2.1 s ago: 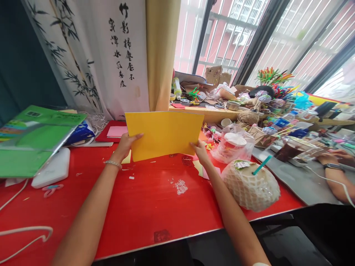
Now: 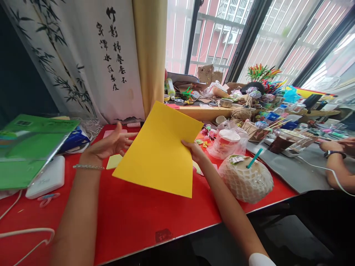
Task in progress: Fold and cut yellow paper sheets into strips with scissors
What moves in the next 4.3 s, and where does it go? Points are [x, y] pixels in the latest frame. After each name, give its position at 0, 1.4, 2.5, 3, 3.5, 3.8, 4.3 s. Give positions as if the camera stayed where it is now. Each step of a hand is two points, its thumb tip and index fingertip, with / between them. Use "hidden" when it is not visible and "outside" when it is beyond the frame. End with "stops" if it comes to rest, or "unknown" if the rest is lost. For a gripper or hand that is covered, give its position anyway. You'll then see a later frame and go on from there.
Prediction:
bright yellow paper sheets: [161, 151] [180, 140] [186, 137] [182, 137] stops
left hand: [128, 128]/[140, 136] [169, 134]/[170, 135] [185, 150]/[182, 140] [183, 148]/[183, 140] stops
right hand: [181, 142]/[180, 138] [169, 154]/[171, 143] [190, 142]/[186, 141] [187, 140]/[184, 143] [183, 141]/[180, 144] [183, 142]/[181, 144] [183, 141]/[183, 146]

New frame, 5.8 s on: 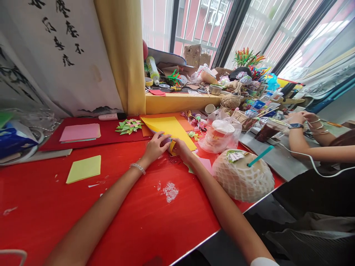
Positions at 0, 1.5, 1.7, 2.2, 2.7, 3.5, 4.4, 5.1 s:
left hand: [169, 142]/[171, 136] [169, 141]/[170, 133] [166, 140]/[168, 134] [162, 153]/[159, 149] [159, 151]/[163, 151] [162, 152]/[161, 155] [164, 155]/[161, 152] unknown

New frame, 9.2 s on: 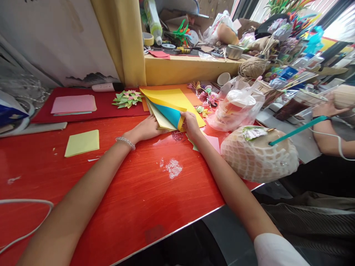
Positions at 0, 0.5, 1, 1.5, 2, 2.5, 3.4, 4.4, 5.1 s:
bright yellow paper sheets: [172, 100] [173, 100] [172, 101] [170, 103] [170, 102] [170, 98] [173, 93] [164, 119] [164, 119]
pale yellow paper sheets: [163, 119] [162, 117] [170, 117] [170, 118] [167, 117] [166, 114] [163, 111] outside [172, 101]
blue paper sheets: [170, 115] [171, 114] [178, 119] [176, 116] [173, 113] [171, 107] [170, 96] hidden hidden
left hand: [171, 131]/[172, 119] [169, 128]/[167, 119] [170, 120]/[166, 111] [170, 121]/[170, 115] [168, 121]/[169, 114] [160, 109]/[156, 104] [164, 115]/[163, 111] outside [160, 107]/[160, 101]
right hand: [181, 112]/[184, 117] [180, 112]/[184, 116] [180, 112]/[182, 116] [176, 115]/[176, 112] [172, 118]/[173, 107] [179, 109]/[181, 101] [186, 105]/[181, 107] [178, 106]/[165, 114] [181, 113]/[184, 106]

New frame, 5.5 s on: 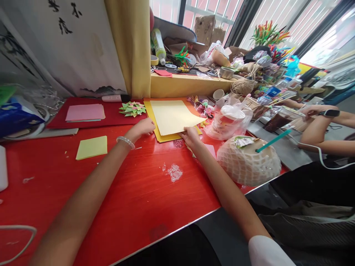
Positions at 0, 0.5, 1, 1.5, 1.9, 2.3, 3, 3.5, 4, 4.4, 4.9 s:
bright yellow paper sheets: [166, 127] [166, 129] [165, 129] [169, 127] [167, 118] [168, 121] [131, 65] [184, 104] [178, 116] [175, 114] [183, 105]
pale yellow paper sheets: [175, 117] [177, 116] [176, 116] [178, 114] [184, 113] [184, 113] [180, 115] [158, 106] [169, 99] [180, 92] [192, 84]
left hand: [156, 129]/[156, 125] [158, 140]/[167, 132] [157, 138]/[166, 131] [163, 127]/[162, 128] [160, 129]/[161, 126] [163, 121]/[161, 118] [115, 59]/[127, 51] [163, 120]/[170, 116] [160, 128]/[161, 122] [160, 130]/[158, 124] [160, 114]/[158, 108]
right hand: [183, 130]/[185, 123] [184, 130]/[185, 122] [184, 130]/[185, 122] [185, 130]/[187, 120] [188, 130]/[191, 122] [188, 130]/[190, 122] [185, 131]/[187, 122] [182, 127]/[183, 122] [173, 130]/[178, 122] [180, 126]/[184, 123] unknown

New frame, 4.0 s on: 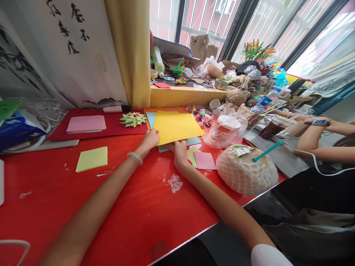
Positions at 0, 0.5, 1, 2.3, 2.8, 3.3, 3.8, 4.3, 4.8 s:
bright yellow paper sheets: [177, 126] [175, 125] [181, 117] [149, 162] [150, 164] [146, 170] [146, 185] [133, 146] [144, 160]
pale yellow paper sheets: [168, 111] [178, 104] [190, 97] hidden hidden hidden hidden hidden hidden
left hand: [160, 138]/[161, 132] [160, 139]/[158, 134] [160, 125]/[158, 119] [86, 173]/[79, 157] unknown
right hand: [173, 140]/[178, 132] [180, 136]/[183, 133] unknown

